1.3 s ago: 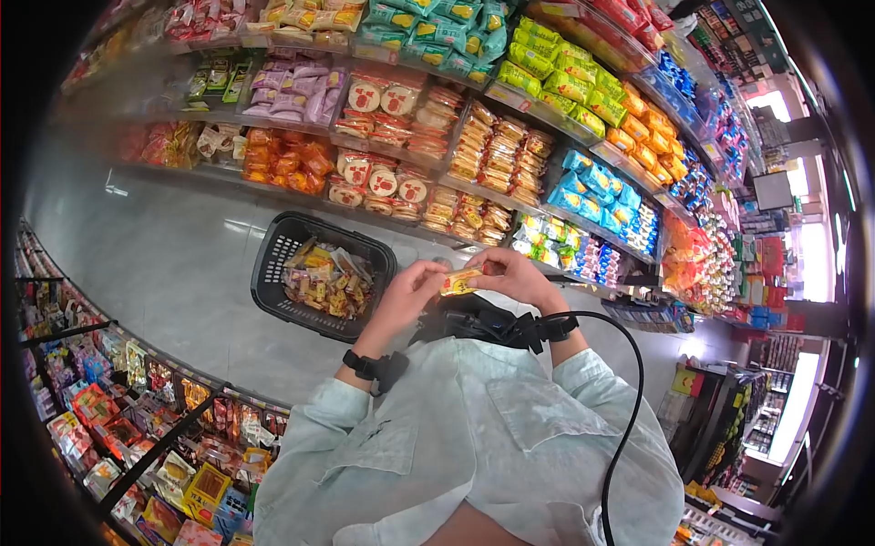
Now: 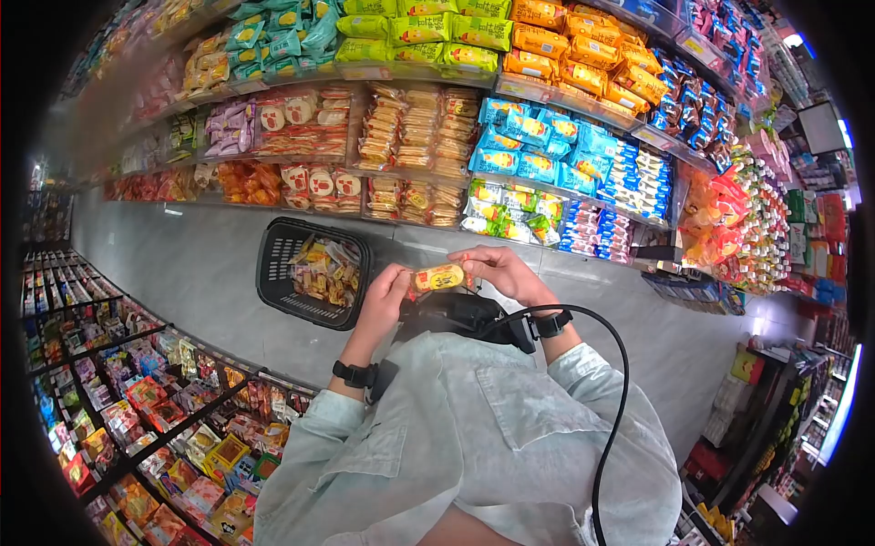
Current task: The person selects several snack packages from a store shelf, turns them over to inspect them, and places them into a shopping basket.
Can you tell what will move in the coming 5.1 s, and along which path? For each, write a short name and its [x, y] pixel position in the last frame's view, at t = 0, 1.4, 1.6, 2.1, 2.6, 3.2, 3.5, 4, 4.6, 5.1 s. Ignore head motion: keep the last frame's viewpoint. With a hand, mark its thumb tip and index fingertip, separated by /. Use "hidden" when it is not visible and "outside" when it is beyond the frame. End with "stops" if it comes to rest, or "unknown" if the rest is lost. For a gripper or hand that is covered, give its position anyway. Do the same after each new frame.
small yellow biscuit packet: hidden hidden hidden hidden [447, 110] [448, 110] [442, 117] [361, 172] [284, 244] [319, 222]
left hand: [407, 273]/[415, 279] [236, 308]/[249, 307] [248, 301]/[261, 301] [275, 261]/[287, 263] [301, 215]/[311, 217] [312, 202]/[320, 204] [303, 214]/[311, 215] [276, 254]/[284, 248] [265, 254]/[272, 241] [294, 230]/[300, 221]
right hand: [465, 266]/[453, 260] [269, 299]/[270, 289] [272, 291]/[273, 282] [342, 245]/[344, 236] [441, 110]/[453, 102] [445, 110]/[458, 107] [437, 112]/[455, 114] [360, 170]/[372, 165] [296, 230]/[294, 231] [334, 201]/[326, 208]

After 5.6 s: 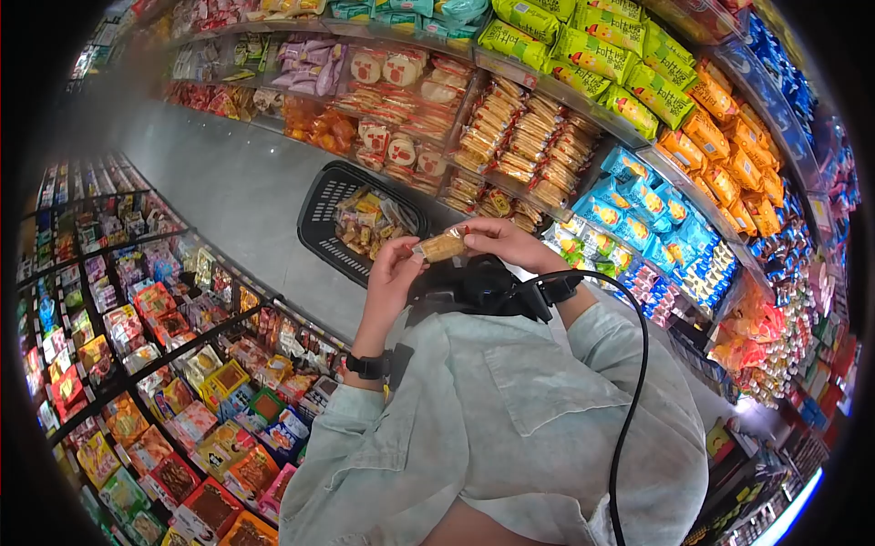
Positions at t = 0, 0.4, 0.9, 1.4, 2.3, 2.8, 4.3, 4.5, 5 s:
small yellow biscuit packet: [442, 247] [444, 254] [371, 275] hidden hidden hidden hidden hidden hidden
small yellow biscuit packet: hidden hidden hidden hidden hidden hidden [385, 236] [352, 266] hidden
left hand: [416, 254]/[418, 242] [428, 262]/[424, 253] [352, 282]/[352, 270] [292, 306]/[295, 298] [343, 260]/[347, 251] [346, 240]/[350, 232] [360, 241]/[358, 226] [330, 272]/[329, 259] [289, 301]/[296, 290]
right hand: [467, 240]/[451, 235] [468, 245]/[454, 239] [394, 274]/[390, 261] [339, 306]/[338, 292] [464, 214]/[462, 203] [494, 108]/[503, 95] [401, 232]/[406, 219] [366, 263]/[370, 247] [335, 281]/[337, 270]

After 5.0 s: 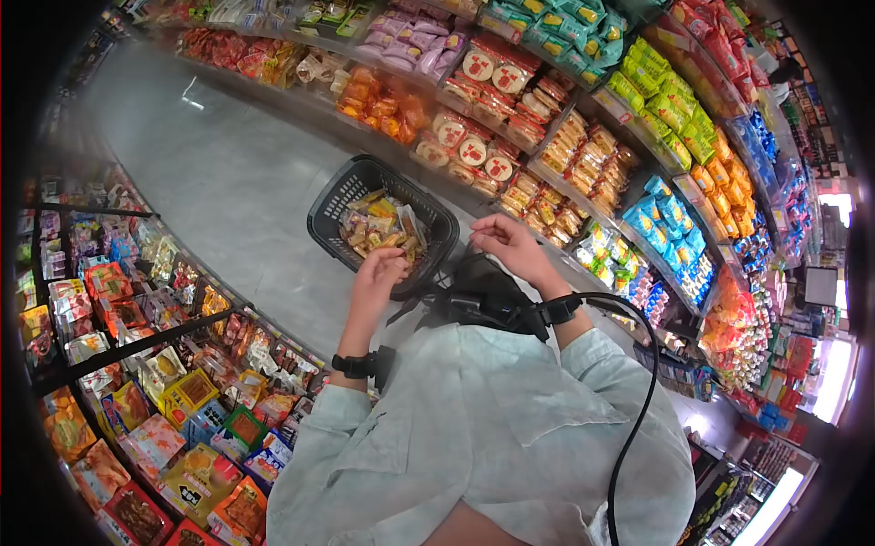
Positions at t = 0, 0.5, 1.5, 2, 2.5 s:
left hand: [398, 260]/[402, 251] [408, 312]/[408, 308] [305, 388]/[309, 389] [258, 372]/[262, 371] [202, 337]/[204, 339]
right hand: [478, 237]/[474, 229] [526, 268]/[521, 261] [458, 333]/[463, 338] [331, 273]/[337, 282] [265, 200]/[269, 205]

